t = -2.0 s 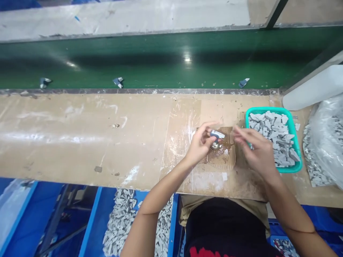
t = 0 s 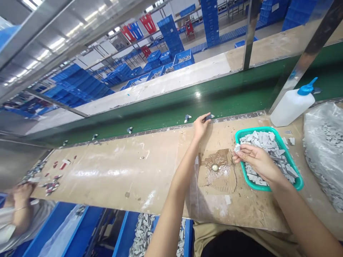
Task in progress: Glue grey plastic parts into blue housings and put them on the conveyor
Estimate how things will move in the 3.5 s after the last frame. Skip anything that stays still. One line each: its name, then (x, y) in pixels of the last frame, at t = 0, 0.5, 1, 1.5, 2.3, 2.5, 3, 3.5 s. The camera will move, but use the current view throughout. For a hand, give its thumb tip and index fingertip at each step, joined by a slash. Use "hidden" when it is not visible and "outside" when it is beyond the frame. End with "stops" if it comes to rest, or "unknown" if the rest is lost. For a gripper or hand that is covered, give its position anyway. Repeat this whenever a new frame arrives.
blue plastic housing: (208, 117) (184, 153) (181, 155) (185, 152) (210, 163) (210, 163) (212, 162) (209, 157)
small grey plastic part: (237, 148) (215, 162) (211, 167) (209, 167) (218, 159) (216, 160) (214, 159) (207, 154)
left hand: (210, 121)/(209, 114) (202, 149)/(199, 144) (199, 147)/(198, 141) (198, 146)/(198, 141) (218, 166)/(219, 159) (217, 166)/(218, 158) (216, 165)/(217, 157) (208, 157)/(208, 151)
right hand: (236, 153)/(235, 152) (216, 165)/(215, 159) (215, 171)/(212, 169) (215, 171)/(210, 168) (223, 161)/(218, 157) (223, 162)/(216, 158) (223, 164)/(212, 161) (231, 154)/(225, 145)

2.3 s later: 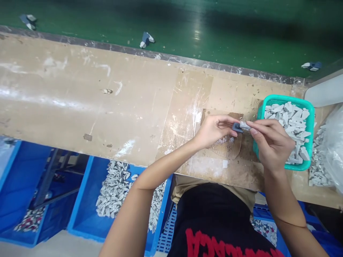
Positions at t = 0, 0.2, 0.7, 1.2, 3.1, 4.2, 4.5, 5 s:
blue plastic housing: (237, 128) (237, 128) (235, 126) (239, 119) (155, 38) stops
blue plastic housing: (314, 66) (314, 66) (314, 66) (314, 66) (254, 84) (207, 95) (223, 115) (234, 127)
small grey plastic part: (244, 125) (241, 125) (233, 123) (230, 114) hidden hidden hidden hidden
small grey plastic part: hidden hidden hidden hidden (291, 116) (219, 132) (242, 121) (238, 124)
left hand: (237, 133)/(241, 124) (238, 133)/(242, 124) (234, 131)/(238, 122) (232, 119)/(231, 110) (248, 86)/(247, 83) (211, 99)/(211, 95) (225, 120)/(227, 115) (234, 132)/(238, 126)
right hand: (251, 130)/(247, 122) (248, 131)/(244, 124) (244, 132)/(232, 126) (271, 124)/(271, 109) (302, 118)/(280, 116) (225, 137)/(219, 134) (246, 128)/(245, 118) (245, 132)/(240, 123)

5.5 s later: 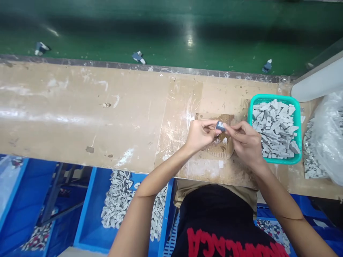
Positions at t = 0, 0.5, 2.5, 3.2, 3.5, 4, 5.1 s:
blue plastic housing: (220, 127) (211, 92) (133, 54) stops
blue plastic housing: (267, 66) (267, 66) (170, 131) (157, 133) (163, 129) (208, 134) (256, 65)
small grey plastic part: (220, 124) (219, 91) hidden hidden hidden hidden hidden
small grey plastic part: hidden hidden (219, 130) (211, 133) (216, 129) (224, 128) (217, 87)
left hand: (221, 131)/(225, 125) (218, 92)/(214, 86) (202, 116)/(206, 115) (199, 113)/(205, 111) (205, 118)/(203, 112) (220, 138)/(217, 130) (214, 89)/(214, 85)
right hand: (230, 132)/(218, 127) (261, 129)/(258, 122) (220, 133)/(220, 130) (216, 138)/(211, 134) (221, 134)/(217, 128) (232, 132)/(225, 125) (255, 123)/(250, 114)

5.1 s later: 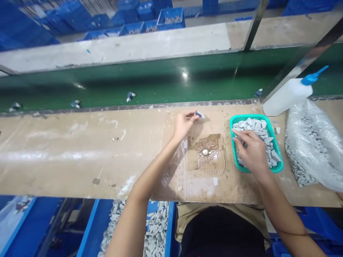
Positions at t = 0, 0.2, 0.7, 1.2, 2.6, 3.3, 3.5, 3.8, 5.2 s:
blue plastic housing: (198, 114) (213, 87) (170, 104) stops
white glue bottle with blue nozzle: (287, 96) (287, 96) (273, 100) (285, 99) (169, 159) (167, 156) (166, 157) (169, 162) (266, 99)
left hand: (198, 116)/(198, 113) (198, 94)/(195, 90) (293, 104)/(279, 84) (299, 112)/(296, 89) (181, 161)/(186, 149) (183, 164)/(194, 148) (182, 163)/(191, 148) (181, 164)/(186, 149) (186, 94)/(181, 88)
right hand: (233, 139)/(229, 132) (241, 140)/(238, 136) (249, 141)/(238, 138) (249, 140)/(238, 133) (241, 141)/(238, 138) (242, 142)/(238, 139) (242, 142)/(238, 140) (241, 142)/(238, 140) (254, 129)/(250, 127)

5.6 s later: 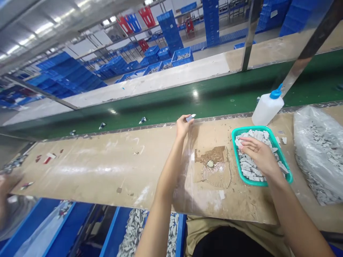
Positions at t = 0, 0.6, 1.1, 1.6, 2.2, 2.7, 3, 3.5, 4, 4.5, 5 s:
blue plastic housing: (190, 118) (183, 146) (182, 149) (183, 148) (191, 153) (200, 159) (200, 157) (197, 142) (186, 110) (175, 113) (175, 113)
blue plastic housing: (194, 125) (194, 125) (194, 125) (194, 125) (194, 125) (194, 125) (194, 125) (194, 125) (194, 125) (198, 107) (196, 127)
small grey plastic part: (238, 143) (209, 160) (207, 162) (205, 161) (212, 153) (209, 155) (208, 154) (202, 140) hidden hidden hidden
small grey plastic part: hidden hidden hidden hidden hidden hidden hidden hidden hidden (242, 141) (235, 144)
left hand: (195, 118)/(193, 115) (193, 144)/(195, 139) (194, 143)/(197, 140) (194, 144)/(197, 140) (204, 155)/(204, 149) (211, 162)/(211, 156) (211, 160)/(211, 154) (201, 142)/(201, 139) (186, 111)/(184, 110) (198, 109)/(195, 111) (198, 125)/(197, 121)
right hand: (238, 146)/(238, 139) (211, 163)/(208, 160) (211, 165)/(207, 163) (211, 163)/(205, 160) (218, 156)/(211, 151) (217, 159)/(209, 154) (217, 159)/(207, 156) (241, 145)/(236, 140) (240, 151)/(237, 153) (247, 136)/(244, 137) (236, 143)/(236, 145)

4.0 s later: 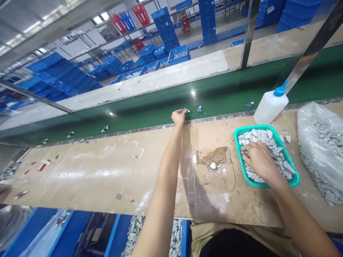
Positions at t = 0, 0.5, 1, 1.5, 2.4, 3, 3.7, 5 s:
blue plastic housing: (185, 111) (173, 115) stops
blue plastic housing: (199, 109) (196, 109) (199, 130) (210, 170) (179, 161) (182, 156) (183, 157) (202, 161)
small grey plastic part: hidden (246, 142) (239, 146) (224, 161) (215, 158) (209, 165) (211, 160) (212, 156)
left hand: (185, 111)/(183, 111) (197, 110)/(194, 111) (199, 127)/(197, 122) (220, 162)/(224, 159) (202, 151)/(202, 141) (198, 146)/(198, 140) (199, 149)/(198, 145) (216, 162)/(213, 153)
right hand: (243, 152)/(240, 154) (251, 137)/(248, 138) (241, 146)/(240, 146) (222, 160)/(223, 159) (215, 162)/(216, 156) (214, 169)/(209, 167) (216, 165)/(211, 160) (218, 162)/(209, 158)

